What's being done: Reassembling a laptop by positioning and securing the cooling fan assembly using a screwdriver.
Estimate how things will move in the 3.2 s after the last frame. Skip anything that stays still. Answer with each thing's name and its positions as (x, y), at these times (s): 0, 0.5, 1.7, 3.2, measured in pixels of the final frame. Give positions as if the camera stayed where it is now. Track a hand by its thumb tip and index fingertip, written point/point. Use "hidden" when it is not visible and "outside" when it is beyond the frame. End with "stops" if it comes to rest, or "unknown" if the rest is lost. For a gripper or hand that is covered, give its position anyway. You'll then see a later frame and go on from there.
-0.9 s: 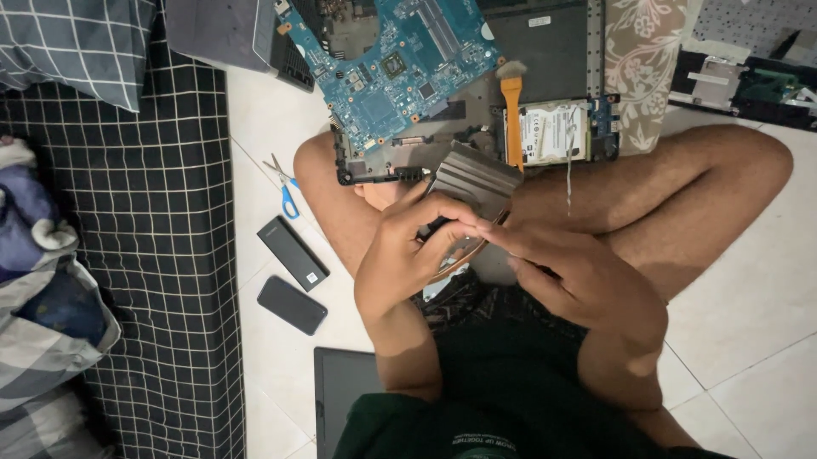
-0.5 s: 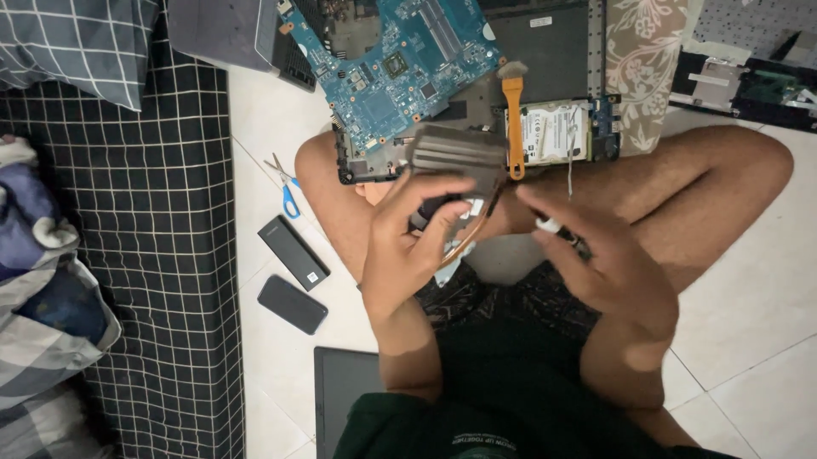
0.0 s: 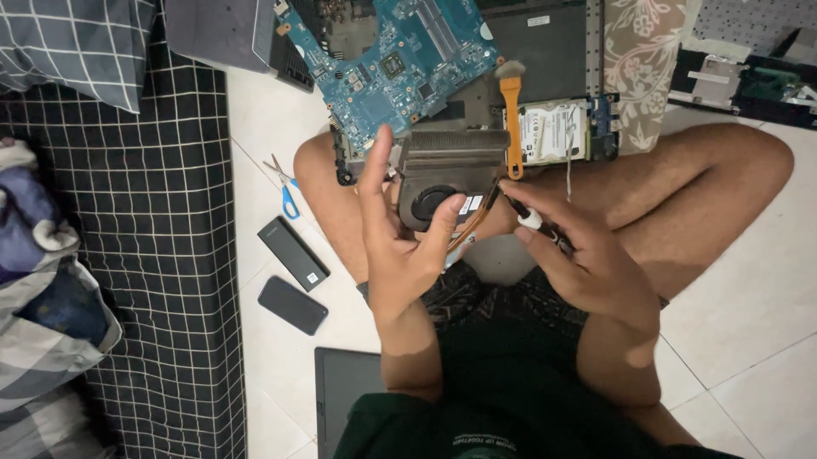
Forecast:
laptop cooling fan assembly with heatsink: (449, 181) (453, 183) (477, 179) (425, 163)
left hand: (455, 200)/(387, 138) (467, 201)/(431, 147) (487, 193)/(488, 165) (446, 169)/(437, 161)
right hand: (519, 232)/(503, 184) (518, 229)/(501, 179) (523, 229)/(538, 193) (489, 234)/(511, 197)

